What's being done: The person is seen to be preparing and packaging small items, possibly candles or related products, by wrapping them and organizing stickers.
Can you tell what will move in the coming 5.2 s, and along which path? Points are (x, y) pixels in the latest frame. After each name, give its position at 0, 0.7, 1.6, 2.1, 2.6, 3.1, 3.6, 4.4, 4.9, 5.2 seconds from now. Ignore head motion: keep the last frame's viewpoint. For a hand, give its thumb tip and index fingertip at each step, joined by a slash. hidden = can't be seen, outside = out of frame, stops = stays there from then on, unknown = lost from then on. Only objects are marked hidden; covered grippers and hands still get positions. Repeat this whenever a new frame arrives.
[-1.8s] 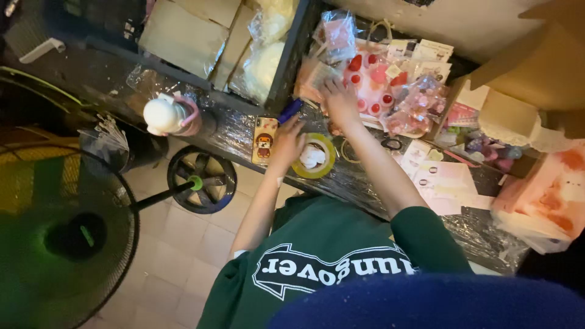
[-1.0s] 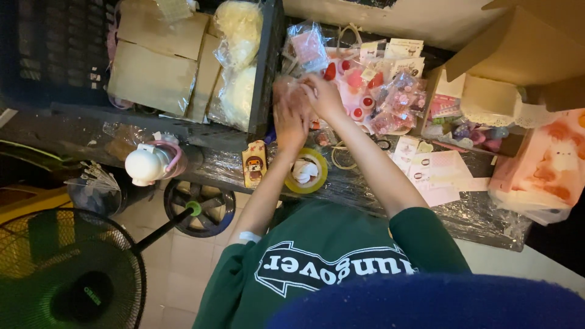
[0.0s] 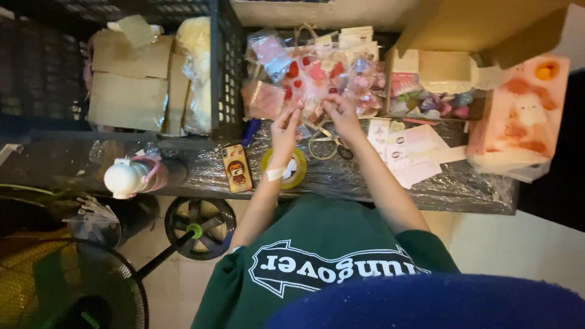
small clear plastic bag: (313, 108) (360, 149) (409, 165) (396, 168) (368, 172) (298, 188) (247, 197) hidden hidden hidden
pink heart-shaped candle: hidden hidden hidden hidden (403, 140) (309, 185) (256, 188) (274, 164) (279, 168) (278, 172)
left hand: (298, 113)/(301, 108) (351, 145)/(351, 141) (404, 152)/(400, 151) (389, 156)/(378, 143) (368, 166)/(364, 165) (315, 195)/(301, 175) (264, 196)/(249, 185) (278, 177)/(269, 159) (287, 178)/(271, 164) (284, 184)/(269, 169)
right hand: (323, 103)/(321, 101) (370, 147)/(368, 145) (473, 118)/(474, 115) (462, 113)/(462, 108) (411, 144)/(409, 132) (310, 184)/(305, 172) (287, 168)/(284, 166) (286, 173)/(282, 155) (282, 159)/(273, 153) (287, 161)/(277, 162)

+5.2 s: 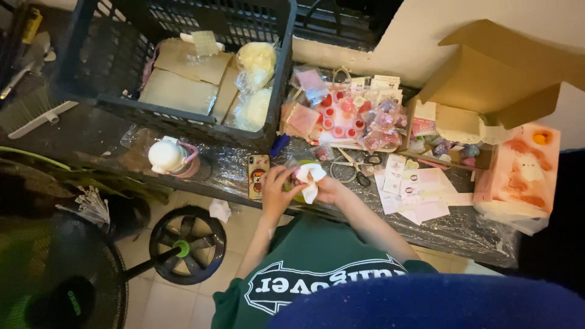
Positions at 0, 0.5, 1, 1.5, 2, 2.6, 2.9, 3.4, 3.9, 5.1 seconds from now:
pink heart-shaped candle: (298, 177) (299, 181) (300, 176) (303, 170) (305, 167) (307, 172) (308, 175) (309, 179) hidden (281, 164)
crumpled white tissue: (311, 178) (309, 175) (312, 174) (320, 176) (318, 177) (314, 176) (316, 176) (318, 171) (312, 170) (298, 179)
left hand: (306, 186)/(294, 169) (303, 185)/(292, 169) (302, 181)/(295, 168) (304, 179)/(301, 166) (304, 176)/(300, 163) (308, 182)/(303, 169) (316, 185)/(305, 169) (313, 185)/(306, 173) (297, 172)/(291, 166) (278, 167)/(275, 161)
right hand: (306, 170)/(296, 170) (305, 167)/(297, 167) (309, 165)/(302, 164) (317, 166)/(305, 161) (310, 171)/(307, 160) (309, 174)/(303, 164) (309, 177)/(305, 169) (312, 169)/(306, 166) (305, 173)/(305, 167) (298, 186)/(300, 185)

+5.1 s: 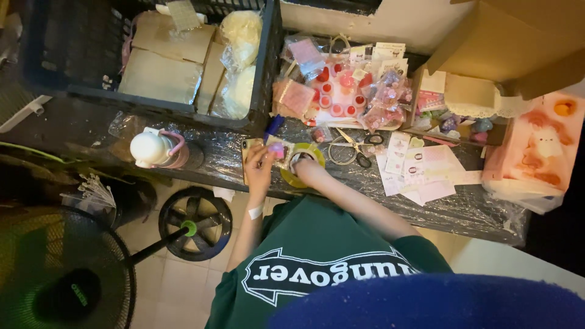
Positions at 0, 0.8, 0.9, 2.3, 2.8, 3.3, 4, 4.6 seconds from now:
small clear plastic bag: (281, 152) (296, 151) (301, 157) (300, 180) (299, 180) (301, 176) (303, 174) (303, 170)
pink heart-shaped candle: (276, 150) (310, 146) (318, 136) (304, 163) (304, 164) (306, 162) (309, 159) (305, 167)
crumpled white tissue: (298, 162) (308, 169) stops
left hand: (273, 154)/(270, 147) (292, 154)/(293, 145) (293, 155)/(288, 138) (301, 175)/(297, 151) (299, 171)/(291, 150) (300, 167)/(292, 150) (304, 167)/(295, 152) (299, 162)/(297, 153)
right hand: (298, 169)/(299, 169) (312, 155)/(312, 142) (322, 142)/(319, 134) (310, 161)/(305, 158) (310, 158)/(306, 157) (310, 160)/(303, 155) (315, 151)/(309, 150) (313, 158)/(307, 158)

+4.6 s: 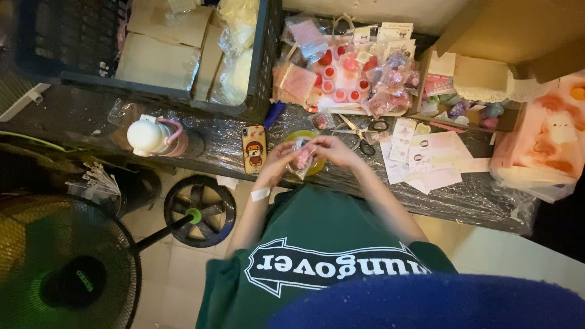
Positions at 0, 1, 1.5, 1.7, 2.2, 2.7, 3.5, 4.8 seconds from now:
small clear plastic bag: (302, 160) (304, 153) (303, 145) (304, 151) (302, 151) (304, 149) (303, 150) (301, 145)
right hand: (311, 148)/(306, 148) (312, 141)/(311, 141) (311, 142)/(310, 140) (310, 146)/(309, 143) (309, 152)/(310, 144) (313, 147)/(313, 141) (319, 135)/(321, 133) (308, 138)/(307, 126)

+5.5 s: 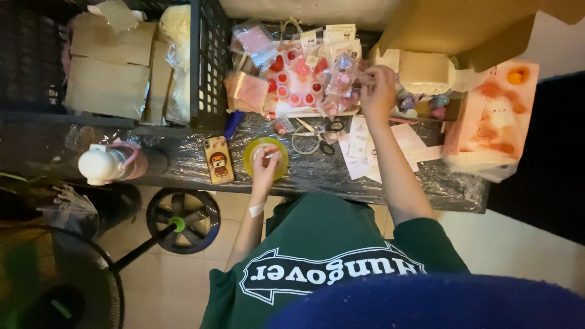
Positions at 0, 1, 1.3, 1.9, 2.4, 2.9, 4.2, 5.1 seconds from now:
crumpled white tissue: (269, 154) (269, 154) (269, 154) (269, 154) (269, 154) (266, 158) (281, 162) (260, 163)
blue-purple heart-shaped candle: hidden hidden hidden hidden hidden (447, 109) (287, 164) (268, 164)
left hand: (277, 154)/(276, 149) (331, 161)/(330, 155) (348, 153)/(344, 148) (339, 155)/(332, 144) (334, 160)/(328, 152) (289, 162)/(281, 158) (268, 167)/(277, 156) (260, 165)/(257, 160)
right hand: (366, 84)/(369, 72) (431, 113)/(433, 109) (432, 110)/(431, 107) (407, 114)/(412, 116) (420, 115)/(431, 106) (437, 111)/(456, 107) (283, 175)/(286, 155) (263, 175)/(265, 153)

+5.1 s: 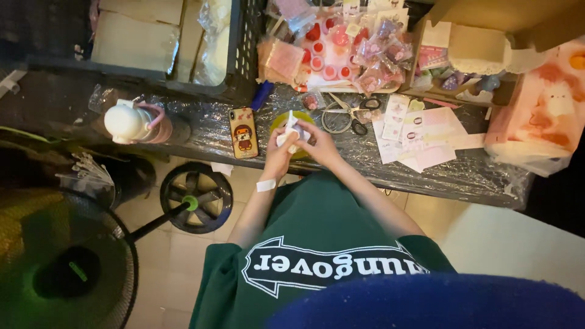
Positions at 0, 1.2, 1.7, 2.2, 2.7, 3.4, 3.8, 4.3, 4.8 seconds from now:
crumpled white tissue: (290, 133) (299, 130) (300, 130) (298, 122) (302, 124) (299, 132) (294, 127) (302, 124) (302, 124)
blue-purple heart-shaped candle: (301, 133) hidden hidden hidden hidden (319, 116) (329, 106) (323, 99) (298, 83)
left hand: (293, 134)/(289, 130) (304, 143)/(298, 125) (305, 138)/(298, 119) (300, 132)/(301, 124) (299, 132)/(300, 125) (298, 140)/(301, 128) (304, 132)/(303, 130) (286, 73)/(279, 58) (280, 60)/(273, 43)
right hand: (296, 143)/(298, 122) (301, 132)/(299, 126) (306, 125)/(301, 132) (305, 127)/(298, 130) (305, 133)/(303, 128) (325, 121)/(316, 112) (336, 104)/(329, 97) (331, 90)/(324, 93) (296, 83)/(292, 61)

